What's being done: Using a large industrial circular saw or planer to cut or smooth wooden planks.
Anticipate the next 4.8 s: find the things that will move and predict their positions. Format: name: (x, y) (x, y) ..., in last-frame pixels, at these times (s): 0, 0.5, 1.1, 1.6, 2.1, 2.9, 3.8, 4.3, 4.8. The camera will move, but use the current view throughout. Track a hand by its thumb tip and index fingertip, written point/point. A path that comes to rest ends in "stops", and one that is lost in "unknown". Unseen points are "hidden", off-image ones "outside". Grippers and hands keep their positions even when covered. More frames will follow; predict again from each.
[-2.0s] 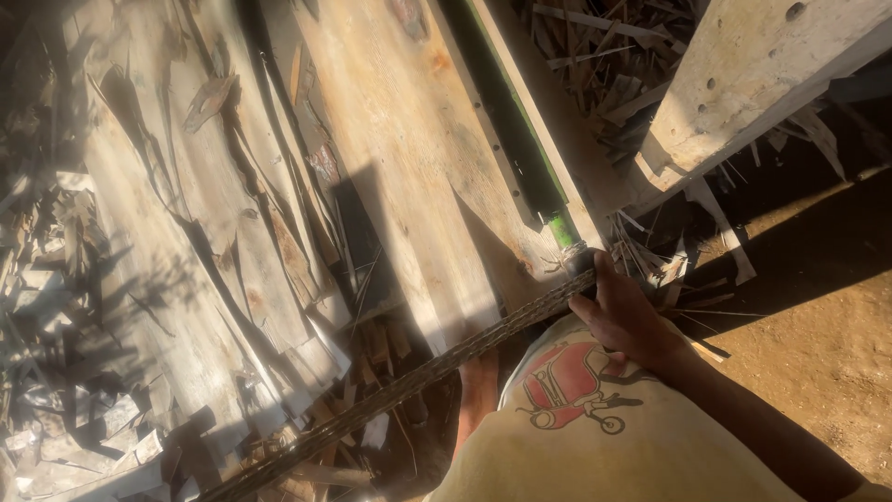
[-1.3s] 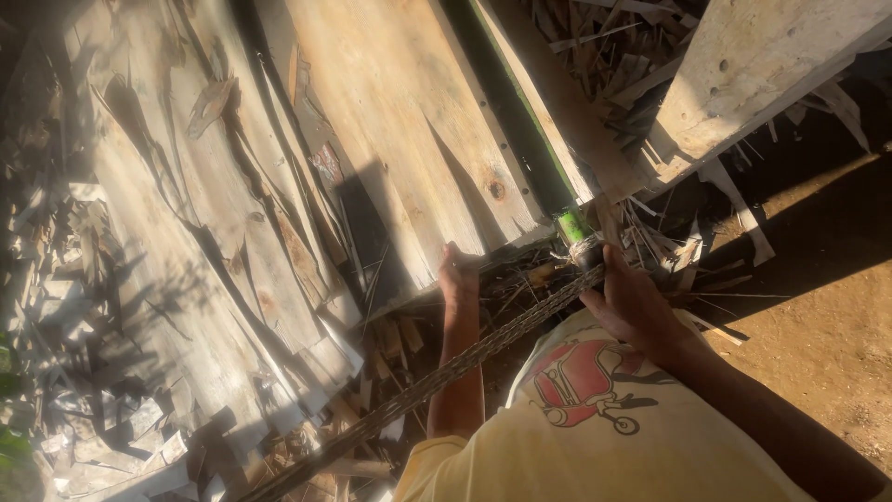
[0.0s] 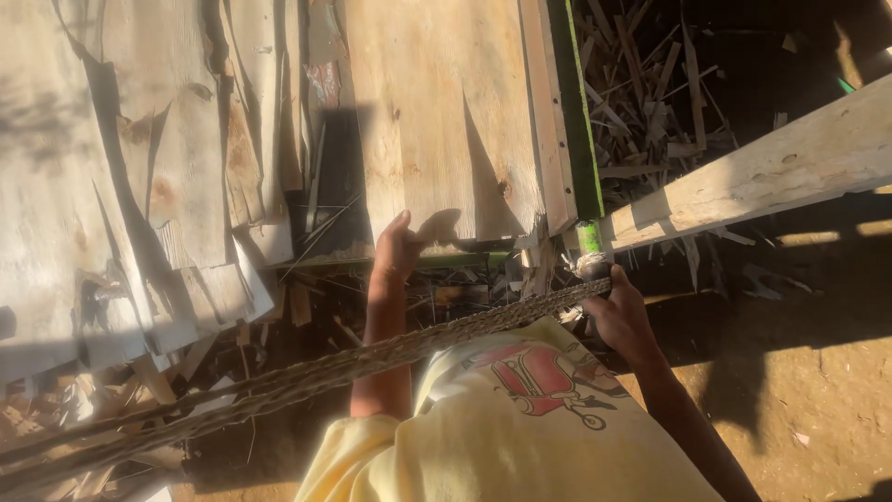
thin wood veneer sheet: (446, 112) (449, 129) (451, 171) (457, 149) (452, 114) (447, 95) (447, 92) (474, 142) (478, 148)
green cutter blade lever with black handle: (571, 139) (576, 139) (573, 144) (576, 145) (563, 124) (559, 126) (556, 147) (595, 153) (585, 158)
left hand: (397, 208)/(409, 224) (431, 223)/(422, 193) (428, 319)/(425, 305) (451, 305)/(446, 290) (436, 293)/(430, 279) (444, 228)/(439, 221) (452, 196)/(445, 192) (473, 189)/(468, 185) (479, 180)/(471, 176)
right hand: (583, 297)/(591, 281) (583, 306)/(583, 293) (581, 307)/(579, 303) (567, 307)/(573, 295) (557, 293)/(571, 272) (563, 282)/(581, 267) (559, 278)/(590, 251) (593, 271)/(607, 256) (583, 270)/(595, 256)

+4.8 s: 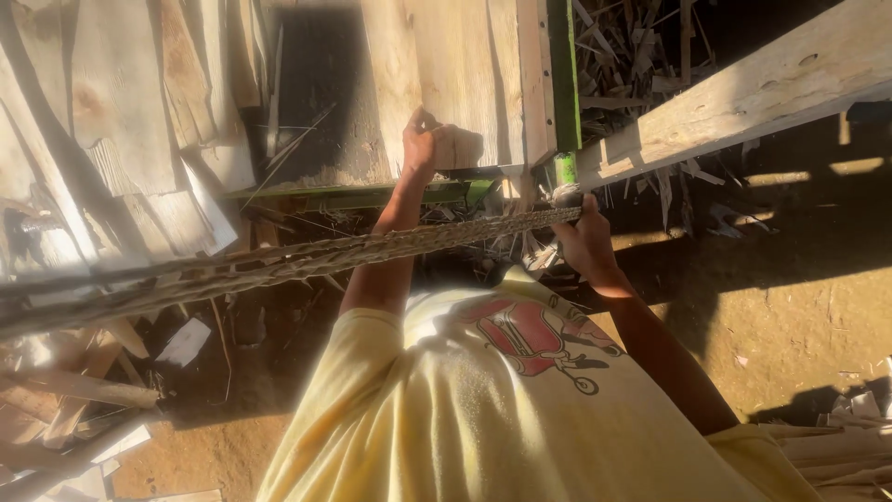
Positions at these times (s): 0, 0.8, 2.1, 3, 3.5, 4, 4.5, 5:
thin wood veneer sheet: (446, 84) (444, 72) (417, 124) (402, 82) (425, 99) (419, 102) (410, 83) (395, 34)
green cutter blade lever with black handle: (560, 98) (576, 78) (566, 46) stops
left hand: (446, 121)/(437, 117) (401, 200)/(383, 186) (380, 202)/(346, 189) (453, 63)/(450, 45) (375, 182)/(344, 160) (360, 186)/(359, 186) (459, 137)/(434, 95) (449, 72)/(443, 53)
right hand: (553, 217)/(566, 204) (564, 209)/(570, 192) (474, 209)/(485, 192) (466, 237)/(478, 194) (481, 211)/(487, 207) (495, 207)/(486, 211) (466, 199)/(464, 182) (456, 189)/(459, 151)

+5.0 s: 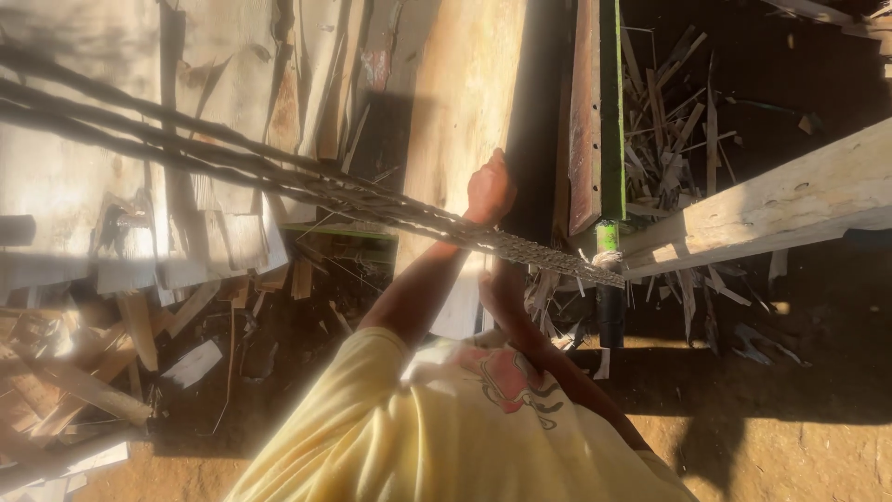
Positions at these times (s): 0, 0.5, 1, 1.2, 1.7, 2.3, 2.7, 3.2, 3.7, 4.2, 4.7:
thin wood veneer sheet: (463, 132) (492, 171) (489, 196) (484, 206) (483, 226) (484, 239) (506, 204) (511, 196) (511, 181) (505, 184) (434, 210)
green cutter blade lever with black handle: (604, 139) (604, 139) (604, 139) (604, 139) (604, 139) (604, 139) (604, 139) (622, 205) (620, 191) (584, 196) (578, 183)
left hand: (501, 169)/(499, 154) (433, 136)/(431, 122) (430, 201)/(432, 197) (433, 213)/(433, 208) (443, 287)/(433, 282) (446, 280)/(438, 270) (455, 285)/(450, 275) (467, 259)/(468, 257) (463, 210)/(449, 192) (466, 213)/(461, 202) (372, 282)/(366, 265)
right hand: (487, 267)/(497, 234) (534, 259)/(553, 251) (542, 292)/(546, 286) (544, 295)/(545, 292) (545, 290)/(544, 286) (544, 288)/(543, 277) (553, 311)/(552, 299) (622, 287)/(602, 279) (621, 306)/(632, 276) (568, 322)/(577, 306) (590, 311)/(592, 295)

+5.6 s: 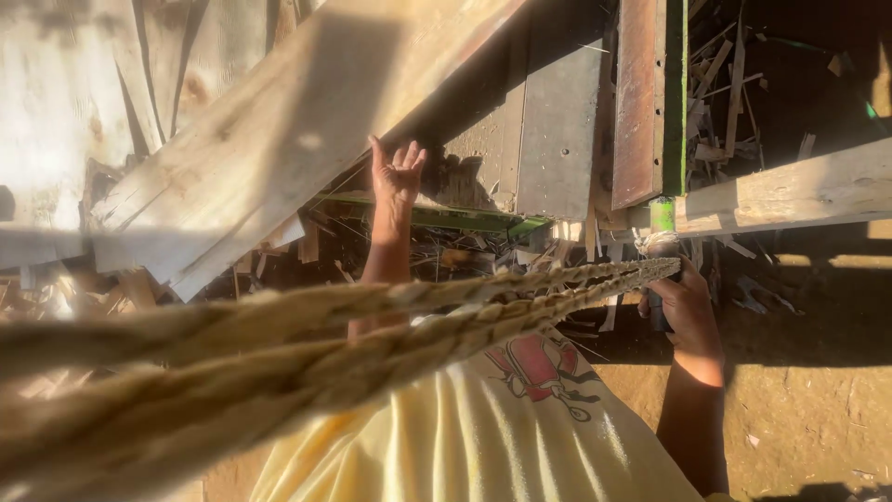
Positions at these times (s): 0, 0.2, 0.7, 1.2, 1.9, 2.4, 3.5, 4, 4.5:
thin wood veneer sheet: (307, 119) (305, 114) (259, 105) (322, 134) (336, 117) (332, 111) (330, 211) (359, 181) (378, 189)
green cutter blade lever with black handle: (666, 125) (671, 116) (661, 119) (646, 155) (633, 167) (645, 157) (628, 154) stops
left hand: (371, 140)/(387, 146) (351, 113)/(359, 118) (219, 163)/(242, 178) (301, 178)/(307, 187) (313, 146)/(318, 149) (325, 139)/(336, 132) (336, 251)/(331, 238) (340, 231)/(349, 222) (341, 223)/(356, 218)
right hand: (648, 273)/(646, 259) (651, 271)/(651, 260) (637, 259)/(635, 250) (620, 275)/(627, 263) (622, 283)/(626, 266) (615, 289)/(625, 283) (575, 210)/(577, 207) (593, 254)/(587, 249) (602, 275)/(594, 271)

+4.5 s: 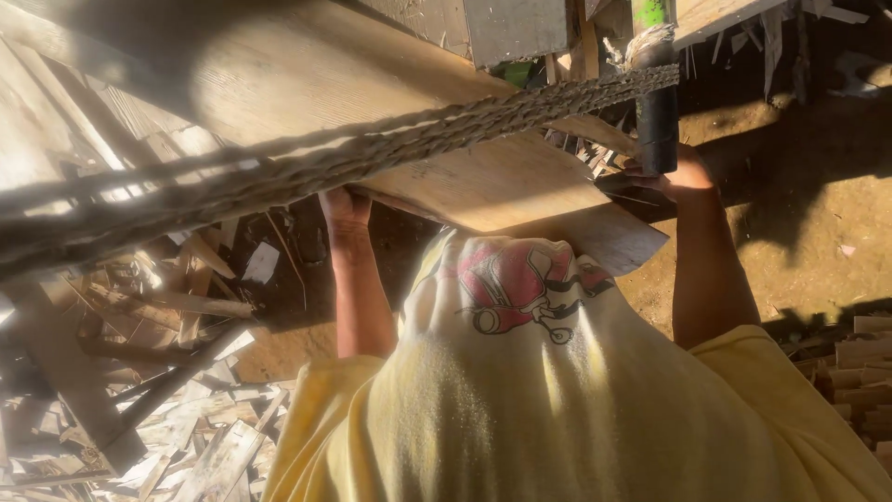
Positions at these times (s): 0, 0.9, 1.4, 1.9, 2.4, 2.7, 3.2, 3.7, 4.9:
thin wood veneer sheet: (362, 105) (508, 27) (508, 22) outside outside outside outside (464, 34) outside
green cutter blade lever with black handle: (651, 28) (651, 28) (651, 28) outside outside outside outside outside outside
left hand: (330, 157)/(345, 147) outside (519, 171)/(522, 156) (437, 82)/(417, 38) (459, 59)/(443, 16) (458, 64)/(443, 18) (456, 71)/(444, 47) (401, 104)/(418, 87) (440, 70)/(427, 43)
right hand: (652, 150)/(641, 146) (633, 174)/(622, 157) (671, 127)/(652, 118) (682, 128)/(654, 97) (620, 153)/(636, 106) (627, 151)/(642, 106) (586, 163)/(595, 140) (645, 136)/(636, 122) (522, 166)/(517, 137)

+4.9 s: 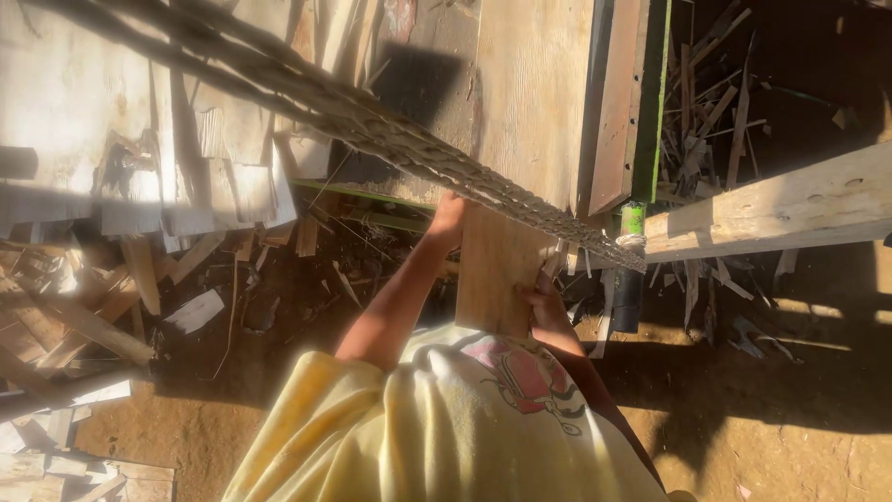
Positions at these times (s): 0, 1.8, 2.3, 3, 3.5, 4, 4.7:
thin wood veneer sheet: (527, 146) (377, 209) outside hidden hidden hidden hidden
left hand: (475, 199)/(471, 179) (250, 182)/(213, 175) outside (348, 295)/(359, 260) (434, 215)/(424, 194) (452, 186)/(430, 162) (458, 196)/(430, 170)
right hand: (519, 287)/(520, 265) (510, 296)/(510, 287) (98, 470)/(73, 455) (452, 303)/(452, 294) (496, 314)/(498, 315) (513, 248)/(535, 237) (521, 205)/(529, 203)

